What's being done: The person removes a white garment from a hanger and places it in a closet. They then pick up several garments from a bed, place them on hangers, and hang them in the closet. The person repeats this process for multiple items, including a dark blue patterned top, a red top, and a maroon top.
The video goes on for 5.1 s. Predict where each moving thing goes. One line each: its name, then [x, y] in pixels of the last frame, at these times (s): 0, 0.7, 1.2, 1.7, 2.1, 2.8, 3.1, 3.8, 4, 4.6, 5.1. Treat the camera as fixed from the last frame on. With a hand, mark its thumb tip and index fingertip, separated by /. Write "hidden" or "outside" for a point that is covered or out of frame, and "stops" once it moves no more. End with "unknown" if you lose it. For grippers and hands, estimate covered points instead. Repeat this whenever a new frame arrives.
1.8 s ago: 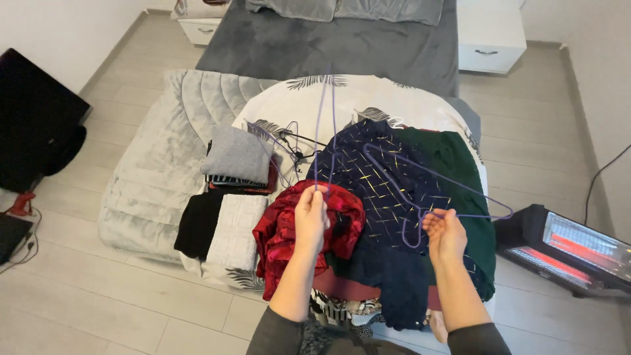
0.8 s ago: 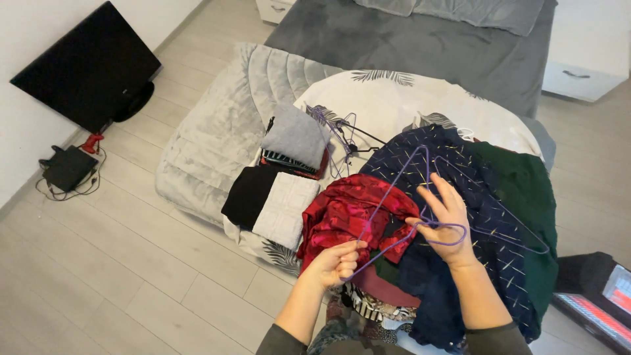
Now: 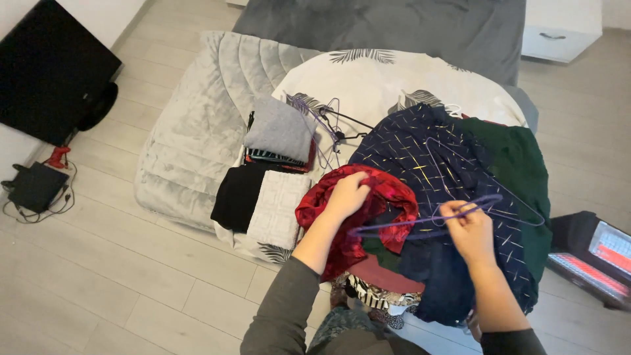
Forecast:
purple wire hanger: [434, 222] [481, 195] [584, 184] [525, 196] [498, 211] [422, 231] [438, 206] [480, 197] [474, 198] [447, 227] [426, 226]
red floral top: [355, 212] [378, 208] [411, 210] [399, 222] [396, 224] [412, 207] [418, 212] [424, 216] [432, 219] [434, 246] [420, 247]
left hand: [365, 187]/[371, 182] [350, 150]/[355, 139] [356, 233]/[353, 236] [339, 232]/[340, 231] [336, 245]/[336, 249] [400, 208]/[411, 188] [375, 164]/[394, 151] [375, 158]/[374, 162] [411, 178]/[409, 172] [426, 228]/[403, 208] [421, 216]/[407, 216]
right hand: [442, 208]/[443, 207] [480, 170]/[485, 167] [617, 183]/[626, 189] [552, 205]/[555, 207] [528, 214]/[527, 212] [421, 208]/[429, 181] [446, 178]/[463, 167] [492, 161]/[517, 166] [484, 163]/[505, 162] [445, 213]/[443, 194] [448, 218]/[438, 197]

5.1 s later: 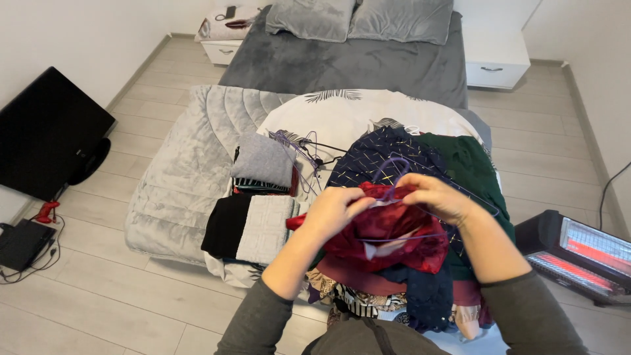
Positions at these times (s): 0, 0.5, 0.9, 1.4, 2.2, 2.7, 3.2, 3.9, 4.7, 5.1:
purple wire hanger: [385, 212] [358, 200] [352, 200] [369, 204] [333, 169] [278, 104] [228, 94] [281, 169] [269, 235] outside
red floral top: [383, 232] [376, 227] [374, 225] [382, 231] [362, 198] [282, 165] [291, 182] [303, 215] [298, 267] outside
left hand: [375, 200]/[366, 204] [344, 183]/[338, 188] [335, 178]/[333, 183] [360, 189]/[364, 191] [321, 154]/[322, 153] [247, 87]/[249, 82] [184, 55]/[185, 58] [256, 156]/[258, 156] [203, 297]/[206, 310] outside
right hand: [403, 204]/[393, 189] [430, 201]/[420, 192] [433, 200]/[426, 180] [445, 185]/[442, 177] [421, 164]/[412, 158] [412, 159]/[415, 143] [390, 171]/[396, 173] [341, 154]/[352, 122] [280, 194]/[284, 191] [202, 313]/[228, 302]

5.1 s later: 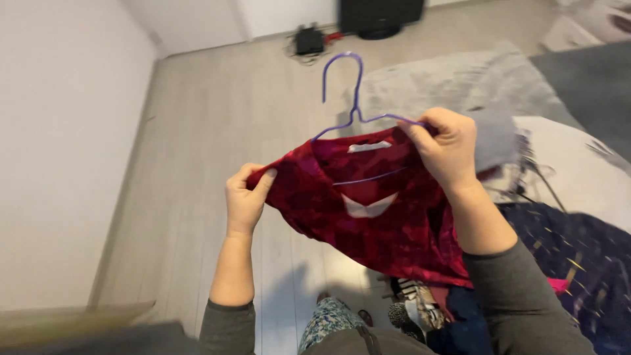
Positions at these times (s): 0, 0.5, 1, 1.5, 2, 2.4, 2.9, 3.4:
purple wire hanger: [360, 148] [299, 175] [252, 217] [181, 260] outside outside outside outside
red floral top: [375, 212] [286, 253] [225, 282] [173, 342] outside outside outside outside
left hand: [278, 170]/[275, 175] [198, 299]/[191, 313] outside outside outside outside outside outside
right hand: [402, 120]/[416, 133] [317, 137]/[337, 157] [265, 186]/[285, 206] [203, 243]/[219, 249] outside outside outside outside

